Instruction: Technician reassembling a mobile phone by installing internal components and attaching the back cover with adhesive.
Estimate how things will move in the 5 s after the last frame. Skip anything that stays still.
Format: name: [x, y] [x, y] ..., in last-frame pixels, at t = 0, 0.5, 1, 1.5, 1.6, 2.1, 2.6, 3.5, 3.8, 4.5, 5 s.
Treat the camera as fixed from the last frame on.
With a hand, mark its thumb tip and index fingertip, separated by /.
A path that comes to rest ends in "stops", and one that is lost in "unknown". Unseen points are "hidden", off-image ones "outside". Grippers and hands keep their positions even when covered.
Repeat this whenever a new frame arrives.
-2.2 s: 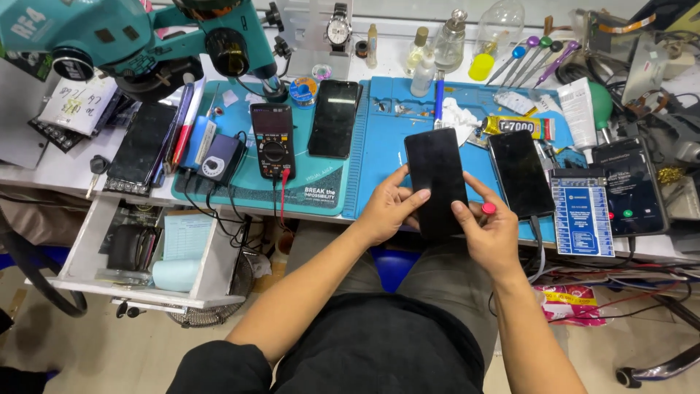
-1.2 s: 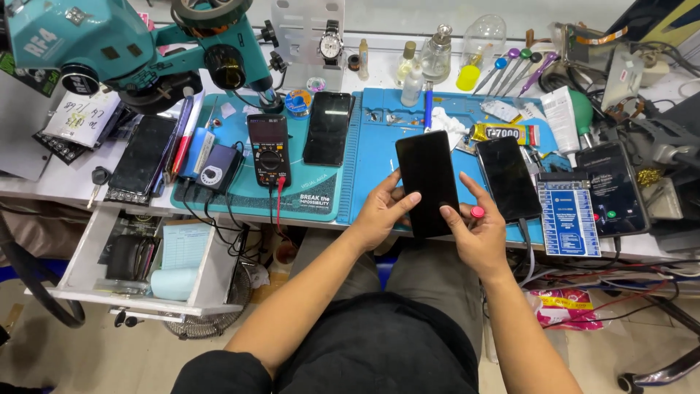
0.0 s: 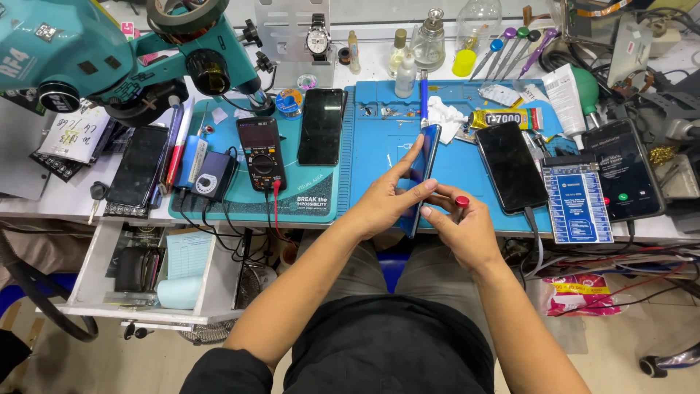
blue POCO smartphone: [422, 178] [428, 174] [431, 168] [433, 166] [433, 166] [428, 165] [425, 171] [423, 169] [402, 167] [379, 156] [381, 157]
red-capped precision screwdriver: [459, 208] [466, 202] [472, 202] [472, 205] [474, 204] [479, 211] [462, 217] [469, 201] [458, 194] [445, 112] [445, 130]
left hand: [437, 179]/[422, 133] [435, 182]/[419, 133] [436, 178]/[415, 122] [436, 182]/[416, 121] [438, 184]/[416, 120] [434, 195]/[409, 116] [437, 200]/[420, 138] [423, 170]/[425, 163] [401, 154]/[411, 157] [376, 148]/[388, 142] [378, 150]/[391, 142]
right hand: [424, 208]/[426, 183] [427, 203]/[436, 175] [430, 202]/[446, 167] [433, 204]/[447, 168] [435, 205]/[450, 169] [429, 209]/[453, 167] [431, 207]/[426, 186] [444, 191]/[428, 181] [441, 196]/[443, 173] [440, 157]/[433, 131] [546, 144]/[539, 135]

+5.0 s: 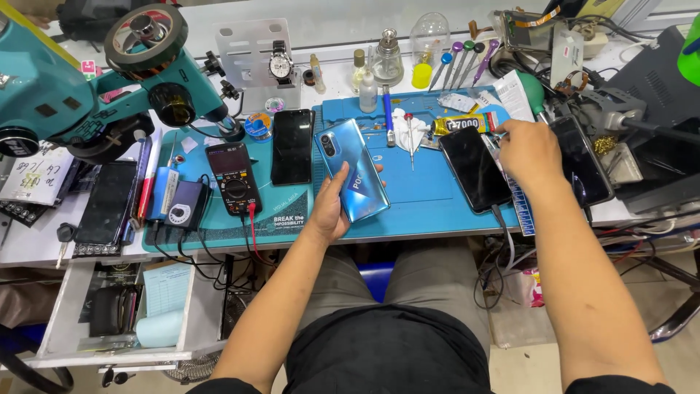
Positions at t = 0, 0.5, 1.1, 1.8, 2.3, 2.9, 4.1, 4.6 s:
flat anti-static pry tool: hidden hidden hidden [527, 60] [434, 177] [440, 170] [440, 171] [435, 177]
white squeeze tube: [515, 98] [515, 98] [508, 92] [513, 113] stops
left hand: [347, 164]/[359, 155] [351, 166]/[362, 157] [351, 167]/[366, 160] [355, 168]/[362, 159] [360, 174]/[361, 159] stops
right hand: [504, 144]/[498, 136] [509, 137]/[504, 133] [493, 105]/[490, 98] [528, 60]/[537, 59] [443, 164]/[441, 162] [414, 179]/[422, 167] [393, 187]/[402, 183] [391, 184]/[399, 184]

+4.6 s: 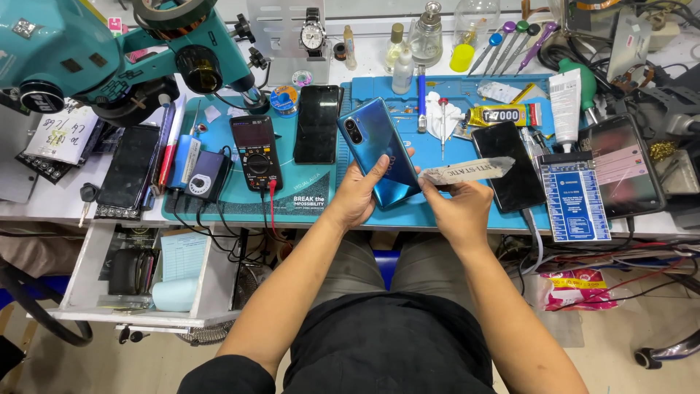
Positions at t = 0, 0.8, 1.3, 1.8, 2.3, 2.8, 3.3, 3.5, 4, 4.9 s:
flat anti-static pry tool: [467, 171] [473, 158] [463, 146] [440, 135] [457, 149] [456, 151] [462, 152] [462, 151] [461, 162] [487, 167]
left hand: [391, 158]/[398, 142] [390, 156]/[397, 142] [393, 158]/[395, 145] [392, 152]/[392, 150] [399, 146]/[392, 153] [394, 143]/[388, 151] [390, 139]/[383, 146] [386, 138]/[378, 145] [378, 141]/[364, 149] [409, 136]/[395, 132]
right hand: [419, 174]/[427, 175] [406, 176]/[417, 183] [409, 177]/[420, 177] [409, 168]/[418, 183] [414, 174]/[428, 207] [411, 174]/[435, 206] [415, 163]/[424, 198] [420, 161]/[425, 196] [431, 158]/[425, 195] [443, 161]/[431, 201]

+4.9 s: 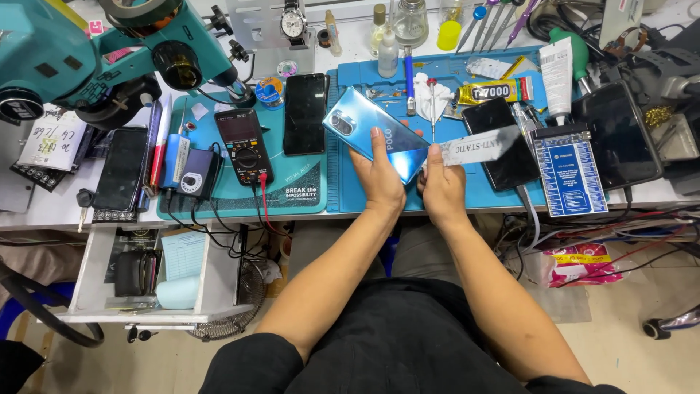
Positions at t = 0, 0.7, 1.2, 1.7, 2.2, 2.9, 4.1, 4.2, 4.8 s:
blue POCO smartphone: [376, 135] [382, 132] [407, 152] [375, 141] [376, 141] [377, 143] [373, 144] [374, 144] [380, 132]
flat anti-static pry tool: [479, 147] [449, 150] [482, 132] [476, 146] [469, 143] [460, 142] [475, 153] [481, 158] [474, 161]
left hand: [395, 120]/[383, 117] [397, 126]/[390, 123] [418, 151]/[409, 146] [382, 127]/[376, 125] [366, 134]/[377, 128] [362, 132]/[395, 133] [361, 136]/[384, 129] [362, 137]/[377, 126] [375, 134]/[388, 123]
right hand: [434, 143]/[425, 185] [416, 155]/[420, 202] [440, 138]/[433, 183] [426, 148]/[427, 200] [419, 157]/[426, 203] [410, 155]/[420, 202] [429, 139]/[420, 188] [434, 136]/[422, 185] [431, 150]/[419, 188]

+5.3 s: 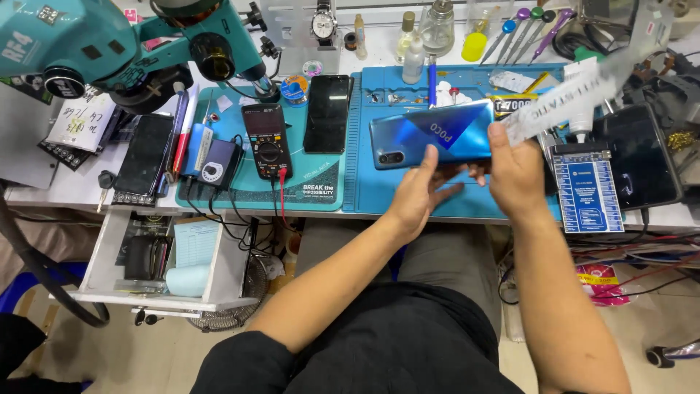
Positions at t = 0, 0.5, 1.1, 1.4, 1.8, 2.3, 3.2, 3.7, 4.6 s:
blue POCO smartphone: [432, 135] [434, 145] [434, 145] [433, 146] [428, 151] [430, 153] [435, 150] [429, 152] [434, 156]
flat anti-static pry tool: [580, 90] [443, 116] [526, 127] [515, 154] [530, 124] [473, 133] [474, 144] [467, 157] [458, 155]
left hand: [436, 153]/[461, 159] [463, 159]/[441, 100] [457, 159]/[443, 126] [461, 163]/[434, 102] [441, 185]/[406, 119] [433, 187]/[408, 121] [436, 194]/[417, 119] [447, 188]/[419, 131] [452, 180]/[427, 140]
right hand: [493, 126]/[477, 158] [442, 132]/[456, 143] [452, 128]/[457, 137] [456, 133]/[462, 142] [442, 210]/[443, 188] [471, 139]/[508, 149] [469, 142]/[457, 169] [464, 157]/[464, 179] [459, 151]/[474, 179]

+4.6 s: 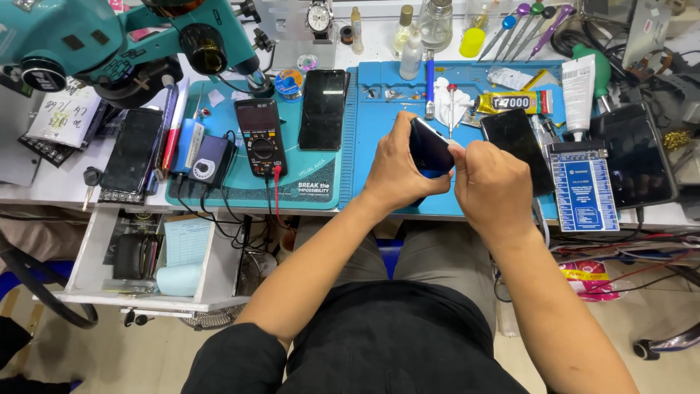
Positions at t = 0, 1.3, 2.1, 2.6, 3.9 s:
blue POCO smartphone: [431, 149] [427, 157] [433, 150] [422, 168] [416, 165]
flat anti-static pry tool: [455, 148] [467, 180] [474, 166] [459, 148] [452, 147]
left hand: [449, 173]/[424, 132] [446, 180]/[431, 119] [449, 189]/[418, 114] [433, 177]/[413, 152] [422, 159]/[412, 148]
right hand: [456, 144]/[471, 172] [447, 170]/[462, 163] [457, 160]/[467, 155] [466, 136]/[454, 164] [448, 141]/[445, 166]

